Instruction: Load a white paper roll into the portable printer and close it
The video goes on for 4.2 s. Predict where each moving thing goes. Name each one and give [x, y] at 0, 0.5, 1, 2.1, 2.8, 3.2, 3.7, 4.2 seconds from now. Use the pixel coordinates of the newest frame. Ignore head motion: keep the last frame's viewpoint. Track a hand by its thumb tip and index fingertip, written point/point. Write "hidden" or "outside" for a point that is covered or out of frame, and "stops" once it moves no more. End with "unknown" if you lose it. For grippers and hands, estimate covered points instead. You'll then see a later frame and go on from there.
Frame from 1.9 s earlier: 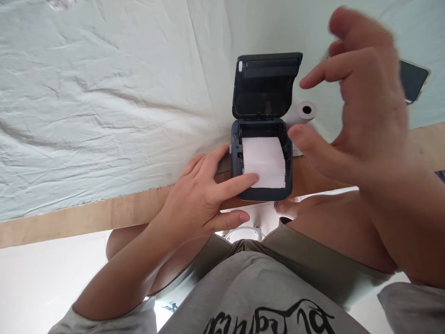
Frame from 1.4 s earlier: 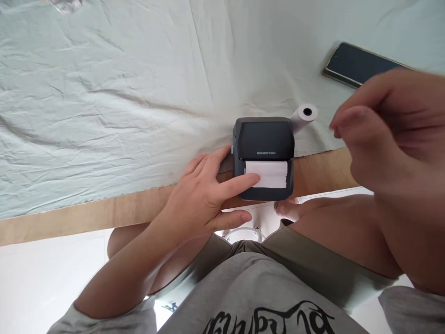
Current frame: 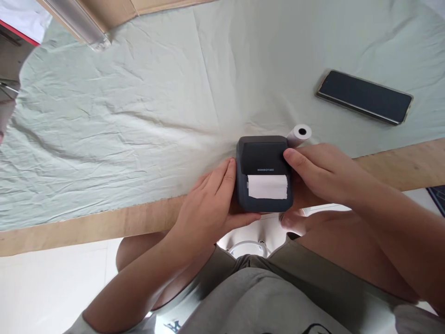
thin white paper roll with wide core: [267, 186] [268, 186] [267, 180] [389, 69] [342, 114] stops
left hand: [262, 214]/[241, 159] [268, 209]/[244, 159] [253, 195]/[239, 158] [244, 200]/[245, 159] [242, 194]/[243, 158] [242, 193]/[245, 157] [244, 198]/[245, 157] [244, 197]/[244, 158]
right hand: [274, 148]/[300, 180] [264, 158]/[298, 177] [276, 162]/[312, 163] [372, 59]/[367, 106] [328, 125]/[346, 92] [290, 148]/[285, 120] [288, 153]/[281, 128] [294, 148]/[292, 121]

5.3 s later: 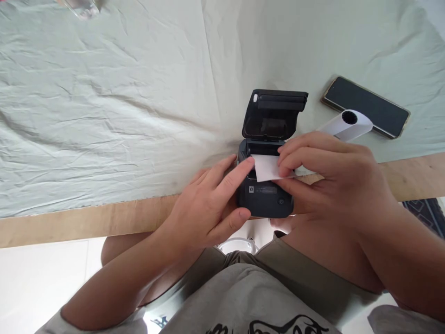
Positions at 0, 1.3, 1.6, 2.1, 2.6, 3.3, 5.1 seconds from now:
white paper roll with narrow core: [270, 167] [271, 191] [271, 190] [273, 196] [273, 197] [273, 192] [344, 139]
left hand: [251, 215]/[256, 161] [253, 214]/[259, 170] [252, 215]/[249, 155] [257, 219]/[250, 157] [258, 223]/[241, 156] [253, 216]/[243, 166] [255, 217]/[235, 166]
right hand: [277, 170]/[284, 186] [272, 169]/[266, 142] [283, 160]/[268, 134] [284, 168]/[264, 143] [285, 161]/[268, 142] [279, 175]/[270, 135] [304, 141]/[318, 145]

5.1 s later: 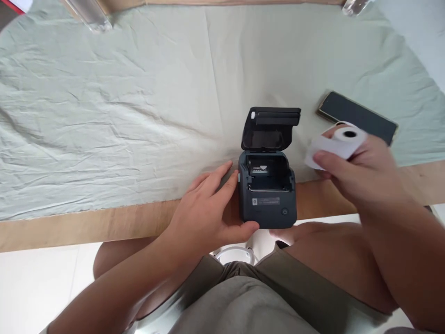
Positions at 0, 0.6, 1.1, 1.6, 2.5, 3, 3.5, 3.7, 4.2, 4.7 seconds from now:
thin white paper roll with wide core: [343, 134] [343, 134] [338, 133] [302, 170] [267, 180] [271, 185] [275, 200] stops
white paper roll with narrow core: [341, 146] [301, 145] stops
left hand: [255, 222]/[236, 171] [250, 218]/[234, 170] [252, 219]/[235, 171] [257, 223]/[237, 170] [253, 184]/[239, 150] [264, 196]/[242, 139] [268, 196]/[250, 139] [262, 175]/[263, 149] [256, 177]/[246, 138] [265, 227]/[247, 166]
right hand: [303, 147]/[316, 152] [291, 155]/[301, 134] [312, 136]/[324, 119] [299, 172]/[286, 144] [272, 187]/[278, 200] [295, 164]/[296, 125] [313, 160]/[336, 197] [276, 170]/[316, 190] [270, 174]/[314, 189] [294, 174]/[301, 183]

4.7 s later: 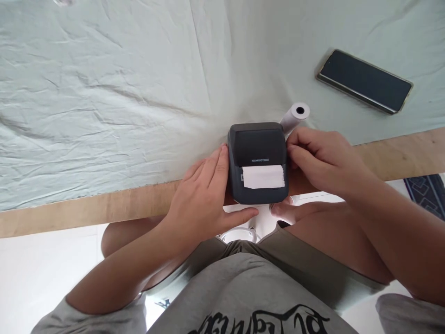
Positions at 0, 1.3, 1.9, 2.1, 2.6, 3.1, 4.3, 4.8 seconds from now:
thin white paper roll with wide core: [264, 176] [260, 158] [259, 156] [288, 140] [378, 90] [329, 102] stops
white paper roll with narrow core: [295, 115] [295, 115] [295, 115] [295, 115] [295, 115] [295, 115] [290, 127] [256, 143]
left hand: [256, 205]/[234, 145] [243, 191]/[237, 151] stops
right hand: [285, 150]/[293, 160] [282, 124]/[303, 126] [254, 154]/[265, 147] unknown

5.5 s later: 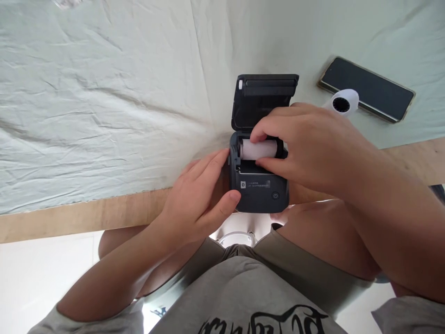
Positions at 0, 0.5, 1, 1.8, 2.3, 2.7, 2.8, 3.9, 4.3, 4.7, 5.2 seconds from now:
white paper roll with narrow core: [259, 148] [259, 151] [257, 165] [263, 187] [260, 186] [261, 187] [262, 187] [263, 185] [263, 179] [261, 165] [261, 164]
left hand: [238, 186]/[236, 150] [238, 193]/[235, 152] [236, 184]/[236, 146] [256, 192]/[226, 129] [254, 198]/[248, 149] [245, 205]/[246, 157] [246, 204]/[248, 160] [247, 208]/[232, 154] [250, 206]/[231, 150] [246, 202]/[230, 152] [249, 205]/[230, 155]
right hand: [261, 151]/[258, 149] [256, 152]/[266, 158] [269, 168]/[256, 174] [295, 135]/[293, 114] [265, 156]/[254, 134] [290, 159]/[263, 131] [290, 158]/[263, 131] [278, 164]/[267, 128] [278, 164]/[271, 135] [284, 126]/[290, 130] [260, 160]/[258, 153]

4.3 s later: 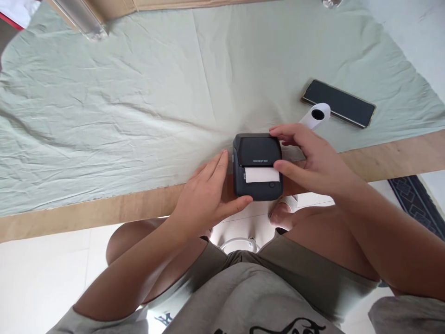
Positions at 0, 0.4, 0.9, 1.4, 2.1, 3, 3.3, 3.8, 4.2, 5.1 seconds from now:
thin white paper roll with wide core: [315, 117] [315, 117] [315, 117] [315, 117] [315, 117] [323, 133] [260, 144] [249, 151] [261, 165] [261, 176]
white paper roll with narrow core: [261, 174] [259, 163] [259, 162] [347, 93] [289, 136] stops
left hand: [251, 197]/[233, 152] [248, 194]/[232, 154] [250, 197]/[232, 156] [249, 198]/[230, 158] [248, 196]/[229, 156] [250, 196]/[231, 157] [251, 197]/[232, 156] [254, 198]/[235, 154] [253, 208]/[253, 176] [247, 197]/[248, 164]
right hand: [272, 160]/[266, 138] [275, 129]/[280, 132] [258, 159]/[256, 154] [329, 92]/[324, 97] [293, 140]/[298, 118] [291, 153]/[283, 131] [268, 148]/[250, 138] [264, 146]/[264, 162] [278, 144]/[270, 139] [255, 160]/[297, 174]

